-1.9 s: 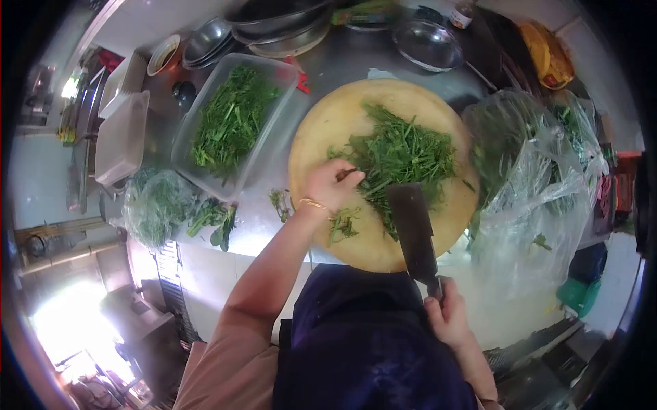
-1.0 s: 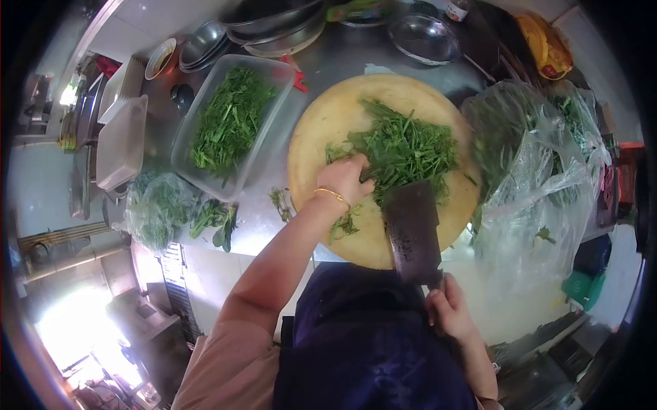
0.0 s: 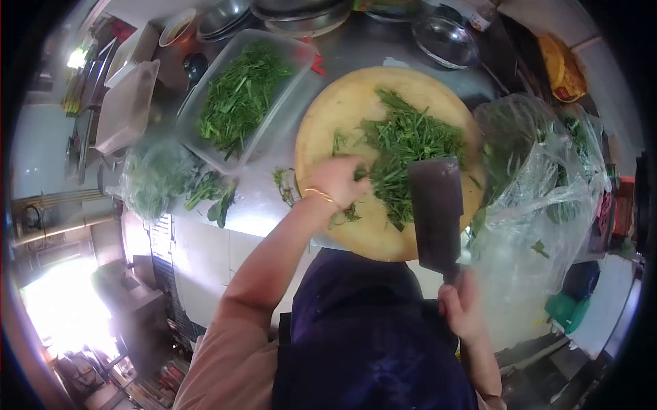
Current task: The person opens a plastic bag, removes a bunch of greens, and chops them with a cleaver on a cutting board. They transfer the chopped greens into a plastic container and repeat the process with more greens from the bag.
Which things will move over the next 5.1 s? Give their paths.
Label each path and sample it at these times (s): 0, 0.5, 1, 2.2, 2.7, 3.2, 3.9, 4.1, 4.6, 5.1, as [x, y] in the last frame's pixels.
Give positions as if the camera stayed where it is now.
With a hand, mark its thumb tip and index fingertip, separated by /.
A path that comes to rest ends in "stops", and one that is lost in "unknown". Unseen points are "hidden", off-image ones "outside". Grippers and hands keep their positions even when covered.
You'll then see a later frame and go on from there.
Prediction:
cleaver: [436, 216] [411, 214] [401, 192] [411, 201] [389, 189] [366, 209] [461, 202] [461, 212] [463, 217] [471, 215]
small handful of green stem scraps: [360, 173] [289, 176] [298, 207] [279, 177] [321, 206] [319, 210] [384, 189] [378, 183] [444, 17] hidden
left hand: [362, 178]/[359, 166] [294, 174]/[294, 157] [303, 213]/[288, 207] [293, 185]/[284, 178] [329, 212]/[314, 197] [326, 214]/[317, 205] [381, 198]/[376, 186] [377, 192]/[375, 180] [452, 17]/[443, 13] [460, 20]/[447, 25]
right hand: [444, 286]/[452, 261] [430, 285]/[432, 263] [423, 254]/[423, 244] [428, 261]/[429, 249] [417, 264]/[426, 244] [404, 265]/[410, 246] [456, 271]/[458, 261] [455, 278]/[456, 270] [454, 277]/[466, 263] [457, 276]/[469, 264]

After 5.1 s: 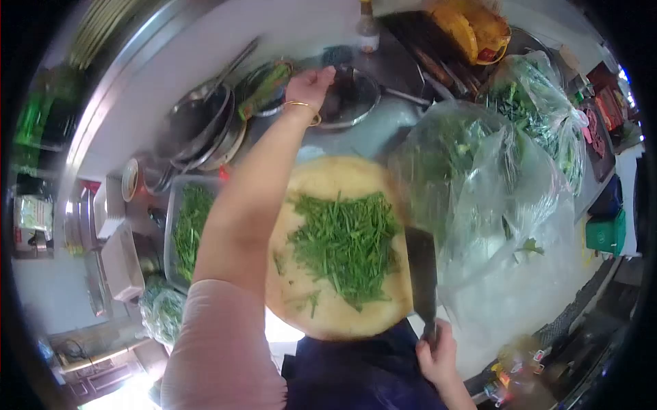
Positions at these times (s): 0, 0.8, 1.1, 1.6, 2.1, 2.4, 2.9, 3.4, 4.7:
cleaver: [422, 275] [403, 267] [417, 308] [364, 287] [359, 306] [227, 268] [197, 246] [332, 239] [394, 331]
pile of chopped greens: [345, 242] [332, 261] [333, 261] [339, 272] [343, 290] [207, 260] [196, 239] stops
left hand: [329, 74]/[323, 85] [331, 269]/[296, 230] [310, 228]/[308, 197] [359, 289]/[350, 249] [349, 309]/[350, 274] [214, 273]/[192, 242] [198, 244]/[187, 222] [238, 252]/[232, 228] [298, 297]/[301, 281]
right hand: [422, 338]/[433, 321] [419, 325]/[422, 304] [416, 356]/[421, 344] [332, 334]/[343, 322] [314, 350]/[338, 330] [220, 326]/[230, 312] [217, 300]/[221, 286] [362, 294]/[366, 276] [376, 374]/[382, 364]

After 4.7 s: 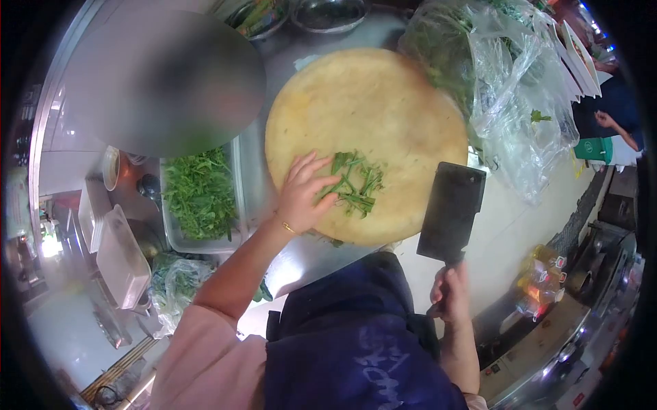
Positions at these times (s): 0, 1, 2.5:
cleaver: [451, 212] [450, 213] [415, 208]
left hand: [336, 200]/[337, 178] [334, 190]/[333, 193] [357, 177]/[349, 149]
right hand: [450, 267]/[448, 258] [449, 268]/[447, 260] [419, 264]/[419, 258]

